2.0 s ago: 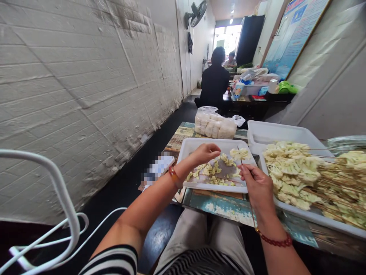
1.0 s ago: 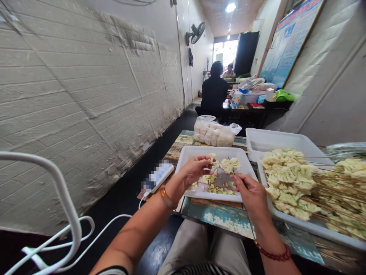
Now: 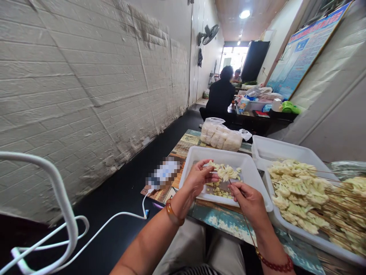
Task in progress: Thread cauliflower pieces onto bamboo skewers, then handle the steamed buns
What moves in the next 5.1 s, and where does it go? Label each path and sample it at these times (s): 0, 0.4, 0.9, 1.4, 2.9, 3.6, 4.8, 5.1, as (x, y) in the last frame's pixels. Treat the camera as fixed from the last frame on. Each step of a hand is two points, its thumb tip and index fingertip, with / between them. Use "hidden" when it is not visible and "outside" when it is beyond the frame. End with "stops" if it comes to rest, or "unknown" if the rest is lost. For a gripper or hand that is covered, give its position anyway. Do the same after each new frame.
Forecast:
left hand: (216, 166)/(212, 161) (216, 165)/(211, 165) (218, 170)/(216, 168) (218, 170)/(217, 168) (218, 169)/(216, 169) (218, 170)/(215, 170) (216, 172)/(215, 170) (218, 173)/(218, 172)

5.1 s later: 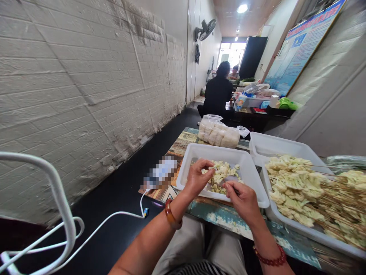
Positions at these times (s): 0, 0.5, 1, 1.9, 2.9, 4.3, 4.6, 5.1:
bamboo skewer with cauliflower: (221, 176) (223, 176) (223, 176) (226, 176) (229, 174) (233, 167) (230, 168) (232, 171)
small cauliflower floret: (210, 169) (212, 169) (212, 170) (218, 168) (224, 166) (227, 160) (223, 160) (225, 162)
left hand: (215, 170)/(215, 169) (217, 170)/(217, 172) (217, 172)/(216, 176) (223, 168)/(220, 170) (224, 164)/(224, 161) (235, 168)/(230, 164) (231, 162)/(222, 153) (235, 165)/(223, 155)
right hand: (226, 184)/(223, 189) (227, 184)/(225, 192) (227, 185)/(225, 193) (228, 185)/(224, 189) (233, 181)/(228, 185) (232, 175)/(226, 182) stops

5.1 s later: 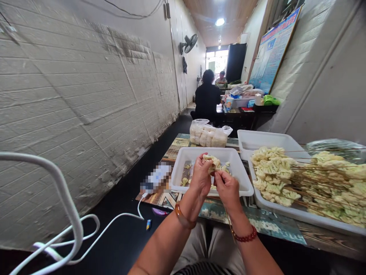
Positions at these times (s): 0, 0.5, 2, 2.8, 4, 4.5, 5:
bamboo skewer with cauliflower: (216, 167) (215, 167) (213, 168) (217, 168) (238, 163) (238, 163) (218, 169)
small cauliflower floret: hidden hidden hidden hidden hidden (221, 159) (201, 162)
left hand: (215, 161)/(207, 154) (212, 158)/(205, 151) (212, 163)/(208, 163) (208, 160)/(206, 160) (225, 167)/(228, 168) (222, 157)/(220, 158) (204, 163)/(205, 162)
right hand: (216, 173)/(213, 181) (215, 173)/(211, 180) (213, 173)/(211, 180) (218, 176)/(217, 176) (238, 172)/(237, 172) (237, 172)/(235, 172) (221, 178)/(218, 174)

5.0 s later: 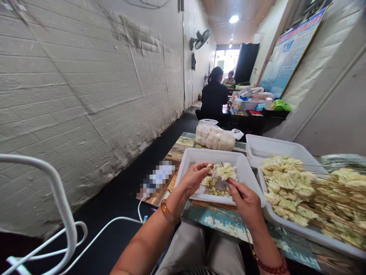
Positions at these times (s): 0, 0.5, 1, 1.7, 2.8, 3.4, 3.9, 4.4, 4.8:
bamboo skewer with cauliflower: (226, 175) (219, 179) (219, 180) (219, 180) (218, 182) (217, 184) (216, 180) (214, 173) (210, 172)
small cauliflower floret: (210, 167) (205, 169) (208, 169) (209, 170) (209, 171) (210, 172) (209, 170) (206, 167) (202, 164)
left hand: (214, 169)/(214, 166) (211, 169)/(208, 169) (211, 172)/(210, 167) (212, 174)/(210, 168) (211, 171)/(210, 174) (212, 174)/(209, 176) (212, 174)/(210, 175) (209, 169)/(214, 166) (206, 164)/(207, 161)
right hand: (230, 186)/(226, 181) (223, 190)/(218, 187) (224, 192)/(219, 189) (223, 191)/(218, 190) (223, 193)/(219, 192) (221, 194)/(218, 193) (220, 191)/(216, 191) (216, 184)/(213, 180) (214, 184)/(211, 182)

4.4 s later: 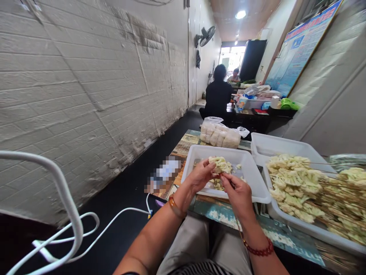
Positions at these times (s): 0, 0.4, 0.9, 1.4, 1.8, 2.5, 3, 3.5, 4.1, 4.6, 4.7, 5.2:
bamboo skewer with cauliflower: (221, 168) (217, 167) (227, 164) (267, 170) (291, 177) (256, 171) (229, 172) stops
small cauliflower floret: (213, 162) (209, 159) (226, 155) hidden hidden hidden hidden hidden hidden hidden hidden hidden
pale cauliflower floret: hidden hidden hidden hidden hidden (234, 158) (216, 159) (216, 161) (217, 162) (219, 162) (219, 162) (222, 163)
left hand: (217, 163)/(221, 161) (213, 159)/(213, 157) (208, 154)/(212, 156) (233, 155)/(233, 156) (245, 179)/(249, 177) (238, 158)/(236, 154) (220, 158)/(216, 157) (220, 160)/(218, 161) (221, 162)/(220, 161) (220, 164)/(219, 158) (221, 165)/(219, 157) (220, 163)/(221, 159)
right hand: (222, 178)/(219, 175) (220, 179)/(217, 177) (233, 176)/(226, 177) (272, 186)/(263, 184) (292, 193)/(283, 190) (259, 186)/(252, 186) (234, 184)/(229, 183) (231, 186)/(228, 184) stops

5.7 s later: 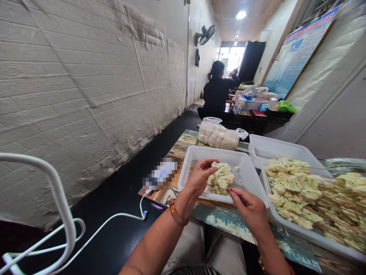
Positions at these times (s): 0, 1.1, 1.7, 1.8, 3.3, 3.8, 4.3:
bamboo skewer with cauliflower: (225, 178) (224, 177) (227, 178) (228, 177) (229, 177) (230, 176) (228, 167)
pale cauliflower floret: (217, 166) (215, 166) (218, 166) (219, 165) (221, 168) (222, 167) (223, 158)
left hand: (220, 169)/(218, 162) (218, 168)/(214, 157) (222, 170)/(219, 158) (224, 169)/(221, 157) (227, 166)/(223, 172) (228, 163)/(226, 169) (233, 172)/(230, 171)
right hand: (231, 193)/(227, 191) (231, 192)/(226, 192) (232, 191)/(228, 192) (233, 192)/(228, 193) (234, 191)/(229, 195) (235, 190)/(230, 194) (231, 182)/(225, 183)

